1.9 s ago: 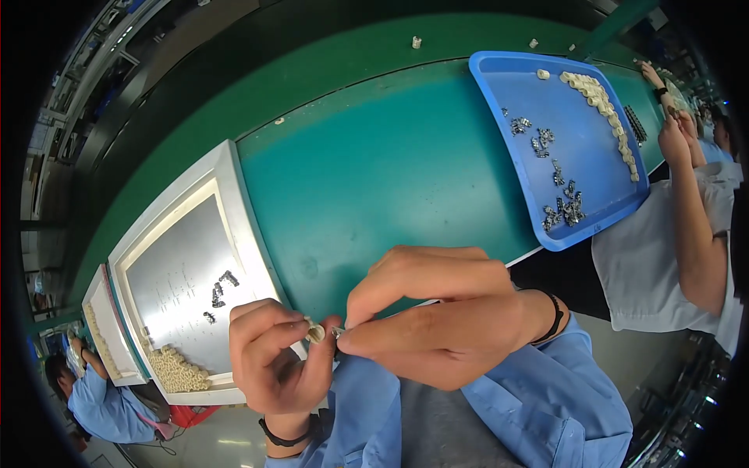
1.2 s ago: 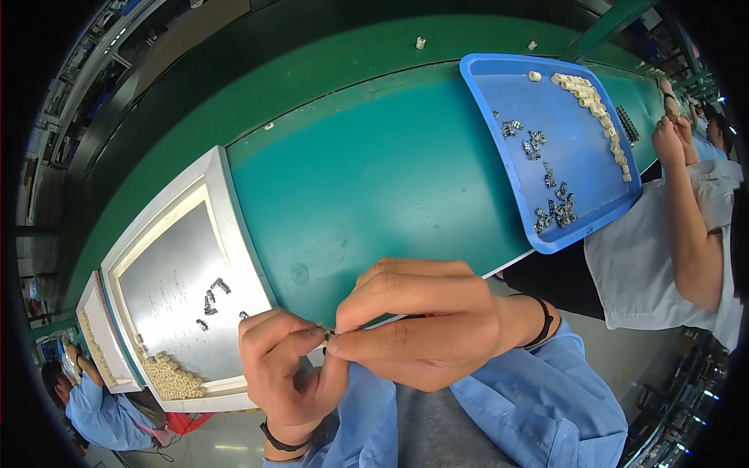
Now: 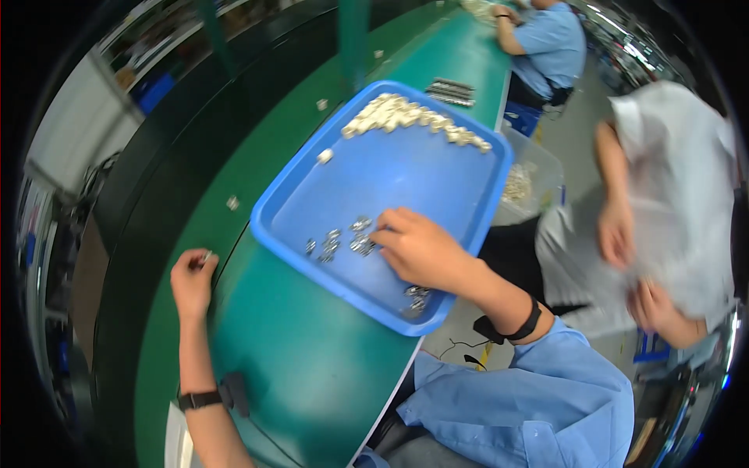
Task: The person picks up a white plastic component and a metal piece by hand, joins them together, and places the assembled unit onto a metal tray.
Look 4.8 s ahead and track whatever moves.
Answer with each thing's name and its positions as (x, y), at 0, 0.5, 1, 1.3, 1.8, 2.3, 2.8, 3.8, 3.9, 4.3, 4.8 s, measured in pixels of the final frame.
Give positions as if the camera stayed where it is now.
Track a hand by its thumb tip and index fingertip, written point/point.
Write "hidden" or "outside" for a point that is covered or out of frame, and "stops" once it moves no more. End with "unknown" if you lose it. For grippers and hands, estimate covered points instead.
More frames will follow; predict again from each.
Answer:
white plastic sleeve: (207, 256) (209, 250) (218, 234) (208, 252) stops
small metal clip: (205, 255) (209, 246) (218, 232) (206, 250) stops
small metal clip: hidden hidden (416, 255) (407, 253) (401, 224) (339, 377) (305, 394) outside stops
left hand: (212, 257)/(207, 253) (218, 247)/(213, 245) (228, 233)/(222, 232) (223, 242)/(200, 234) outside outside outside outside/(289, 460) outside/(294, 463) outside/(299, 464) outside/(298, 457)
right hand: (388, 256)/(374, 240) (409, 260)/(404, 251) (405, 259)/(401, 253) (399, 254)/(392, 247) (409, 227)/(392, 216) (347, 366)/(333, 370) (322, 386)/(309, 387) outside outside outside outside

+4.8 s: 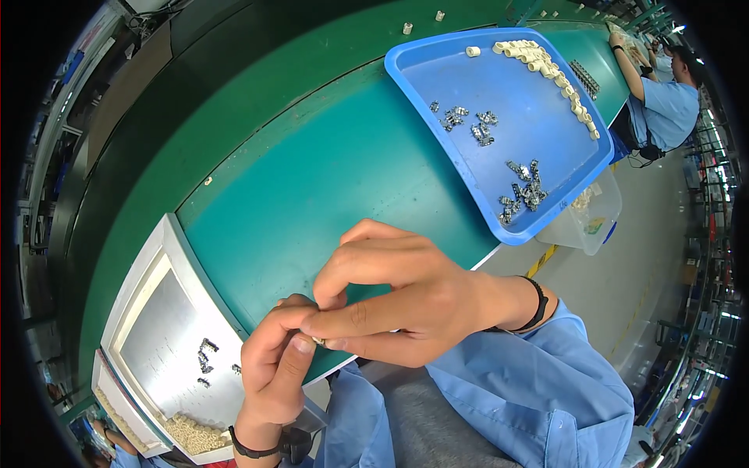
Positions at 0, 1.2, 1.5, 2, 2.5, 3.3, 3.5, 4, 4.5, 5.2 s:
white plastic sleeve: (316, 339) (339, 55) (350, 52) (355, 44) stops
small metal clip: (322, 342) (340, 54) (350, 49) stops
white plastic sleeve: hidden hidden hidden hidden hidden hidden hidden (259, 352) (304, 371) (320, 373)
small metal clip: hidden (477, 140) (492, 143) hidden hidden (341, 259) (352, 260) (317, 327) (315, 370) (322, 374)
left hand: (307, 334)/(322, 317) (331, 69)/(328, 63) (344, 66)/(337, 52) (143, 214)/(130, 191) (162, 413)/(161, 416) (157, 411)/(156, 413) (143, 396)/(139, 394) (250, 353)/(238, 344) (316, 375)/(295, 351) (331, 380)/(312, 350)
right hand: (338, 340)/(311, 333) (490, 157)/(484, 141) (495, 153)/(495, 146) (473, 182)/(464, 173) (387, 213)/(382, 213) (354, 263)/(342, 256) (361, 259)/(345, 252) (333, 330)/(323, 315) (339, 373)/(331, 356) (350, 372)/(340, 359)

